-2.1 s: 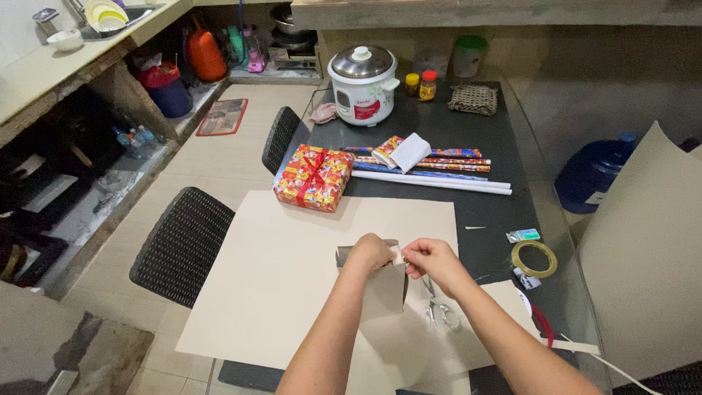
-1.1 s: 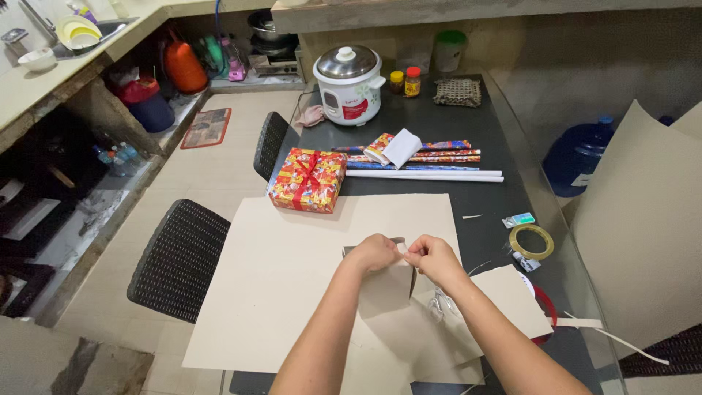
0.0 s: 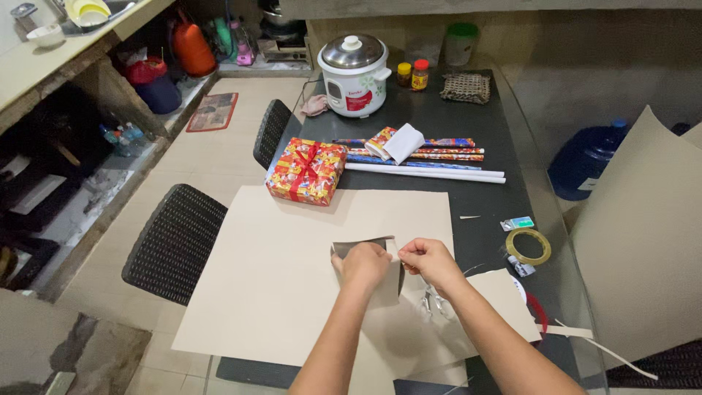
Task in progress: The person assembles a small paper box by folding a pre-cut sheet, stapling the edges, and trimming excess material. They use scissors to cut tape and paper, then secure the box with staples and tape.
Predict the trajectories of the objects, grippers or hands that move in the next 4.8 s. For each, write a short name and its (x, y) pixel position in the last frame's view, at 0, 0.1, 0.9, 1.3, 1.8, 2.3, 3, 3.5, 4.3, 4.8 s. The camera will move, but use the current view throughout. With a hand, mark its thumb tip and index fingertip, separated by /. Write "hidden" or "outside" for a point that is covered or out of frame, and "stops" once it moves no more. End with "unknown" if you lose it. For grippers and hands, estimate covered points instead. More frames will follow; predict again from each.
small beige paper box: (378, 274) (378, 275) (393, 273) (391, 273) (391, 271) (387, 270) (395, 276) (397, 272) (385, 280) (387, 281)
pale yellow stapler: hidden hidden (420, 254) (433, 217) (396, 225) (390, 229) (425, 234) (453, 269) stops
left hand: (389, 256)/(386, 262) (389, 257)/(385, 261) (400, 250)/(397, 256) (400, 257)/(397, 259) (404, 252)/(402, 259) (400, 252)/(399, 257) (402, 258)/(401, 258) (406, 263)/(401, 262) (368, 265)/(355, 254) (368, 267)/(359, 254)
right hand: (403, 255)/(403, 259) (410, 256)/(410, 262) (428, 265)/(425, 245) (432, 215)/(419, 202) (391, 208)/(379, 210) (380, 221)/(379, 224) (415, 231)/(430, 235) (408, 240)/(398, 239) (401, 241)/(397, 239) (410, 252)/(401, 242)

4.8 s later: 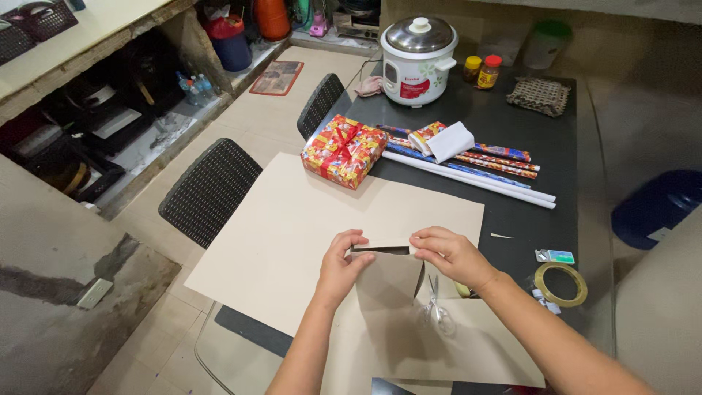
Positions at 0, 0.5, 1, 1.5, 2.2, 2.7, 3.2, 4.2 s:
small beige paper box: (387, 276) (387, 276) (380, 256) (352, 237) (356, 244) stops
scissors with clear handles: (437, 309) (437, 309) (437, 309) (437, 309) (430, 307) (509, 327) outside (519, 378)
L-shaped beige cardboard sheet: (419, 345) (419, 345) (419, 345) (419, 345) (419, 345) (390, 339) (394, 338) (385, 325)
left hand: (372, 257)/(366, 242) (361, 257)/(354, 228) (363, 246)/(356, 217) (350, 269)/(365, 249) (334, 314)/(323, 286) (497, 349)/(490, 321) (488, 370)/(492, 377) (485, 346)/(487, 344)
right hand: (418, 254)/(411, 241) (415, 251)/(413, 243) (409, 239)/(405, 226) (413, 262)/(417, 260) (437, 328)/(446, 314) (527, 340)/(517, 335) outside (511, 380)/(503, 377)

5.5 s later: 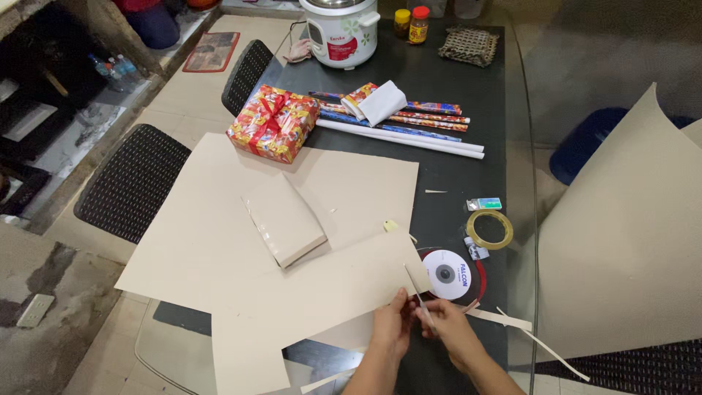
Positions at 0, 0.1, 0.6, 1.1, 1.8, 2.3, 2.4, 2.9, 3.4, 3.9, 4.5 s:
scissors with clear handles: (421, 302) (419, 297) (415, 296) (414, 303) (435, 312) (413, 291) (412, 285) (412, 272) (413, 268) (410, 262) (379, 281)
L-shaped beige cardboard sheet: (313, 296) (312, 297) (309, 301) (306, 296) (299, 290) (302, 293) (304, 295) (309, 295) (304, 294) (302, 295) (293, 301)
left hand: (403, 291)/(409, 292) (402, 289)/(407, 290) (399, 294)/(404, 297) (399, 294)/(402, 294) (385, 290)/(396, 284) (395, 296)/(406, 292) (394, 295)/(408, 293) (400, 291)/(413, 288) (399, 299)/(405, 294) (398, 304)/(403, 296) (374, 307)/(382, 318)
right hand: (421, 308)/(420, 309) (416, 298)/(416, 300) (415, 299)/(414, 303) (415, 292)/(411, 310) (447, 330)/(457, 337) (419, 282)/(415, 301) (416, 277)/(411, 294) (416, 276)/(403, 282) (412, 264)/(401, 275) (407, 262)/(404, 272) (383, 295)/(390, 285)

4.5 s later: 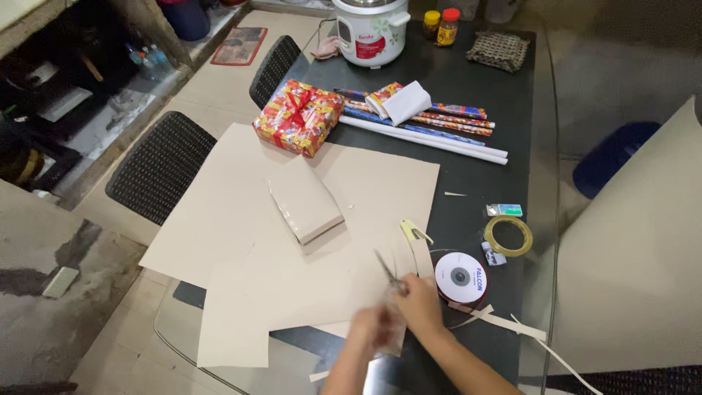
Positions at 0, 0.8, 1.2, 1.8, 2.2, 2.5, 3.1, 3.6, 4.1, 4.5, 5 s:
small beige paper box: (305, 200) (288, 186) (277, 175) (255, 164) (266, 182) (250, 180) (238, 182) (231, 180) (232, 179) (233, 180) (237, 181)
short beige cardboard strip: (425, 249) (421, 250) (362, 235) (341, 171) (333, 172) (307, 188) (289, 189) (301, 191) (311, 193) stops
left hand: (383, 303)/(391, 314) (304, 249)/(307, 212) (302, 247)/(301, 210) (307, 227)/(299, 188) (310, 207)/(304, 183) (307, 211)/(296, 174) (305, 209)/(291, 177) (293, 199)/(293, 177) (292, 200)/(288, 177) (290, 199)/(288, 178) (296, 202)/(283, 171)
right hand: (395, 291)/(402, 282) (417, 262)/(433, 242) (361, 205)/(360, 209) (350, 161)/(354, 171) (339, 163)/(343, 168) (310, 180)/(314, 182) (293, 178)/(299, 178) (307, 168)/(308, 167) (339, 207)/(332, 184) stops

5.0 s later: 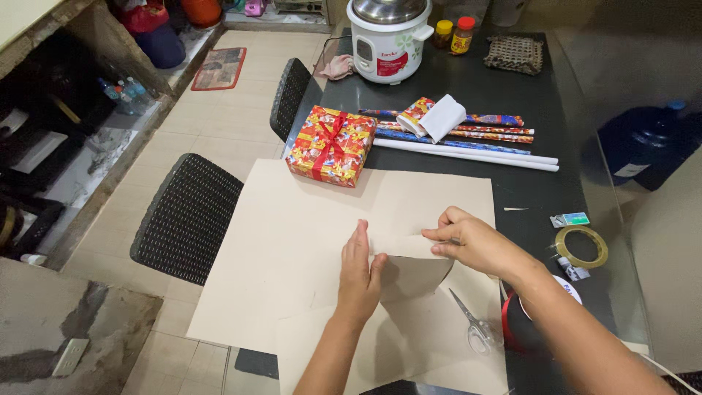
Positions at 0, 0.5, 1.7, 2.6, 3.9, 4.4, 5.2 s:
small beige paper box: (414, 276) (424, 275) (430, 276) (424, 276) (421, 274) (421, 275) (407, 253)
scissors with clear handles: (475, 325) (475, 325) (475, 325) (475, 325) (463, 291) (452, 274) (457, 297)
short beige cardboard strip: (406, 245) (421, 248) (430, 251) (428, 247) (418, 257) (416, 258) (419, 251)
left hand: (383, 255)/(363, 221) (419, 274)/(405, 227) (433, 267)/(423, 230) (426, 268)/(415, 227) (427, 259)/(421, 226) (427, 259)/(420, 225) (406, 258)/(413, 218)
right hand: (432, 252)/(420, 234) (430, 253)/(421, 238) (449, 253)/(448, 247) (450, 248)/(443, 234) (465, 299)/(449, 306) (443, 281)/(447, 297) (454, 309)/(464, 309)

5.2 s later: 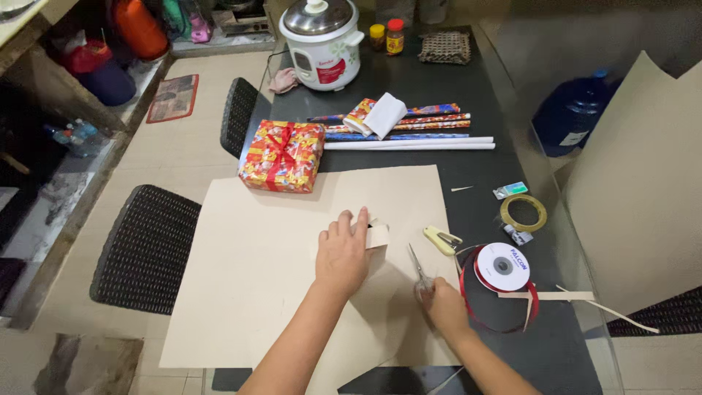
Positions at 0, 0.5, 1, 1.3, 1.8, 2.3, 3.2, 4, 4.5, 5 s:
small beige paper box: (364, 241) (378, 246) (376, 244) (365, 227) (358, 241) (371, 240) stops
scissors with clear handles: (421, 276) (413, 272) (437, 287) (437, 287) (433, 284) (551, 263) (539, 210) (552, 193) (553, 207) (536, 207)
short beige cardboard strip: (373, 237) (386, 244) (387, 240) (394, 251) (378, 289) (399, 294) stops
left hand: (363, 246)/(362, 207) (364, 250)/(372, 214) (369, 251)/(370, 214) (377, 254)/(386, 223) (391, 306)/(389, 261) (476, 236)/(471, 230) (472, 244)/(467, 239) (451, 228)/(441, 218) (493, 227)/(468, 211) (474, 223)/(472, 201)
right hand: (425, 290)/(434, 288) (423, 292)/(422, 286) (491, 228)/(485, 221) (499, 225)/(493, 218) (426, 301)/(428, 294) (539, 281)/(528, 277) (529, 215)/(520, 209) (537, 222)/(529, 187) (536, 233)/(535, 201) (529, 231)/(525, 204)

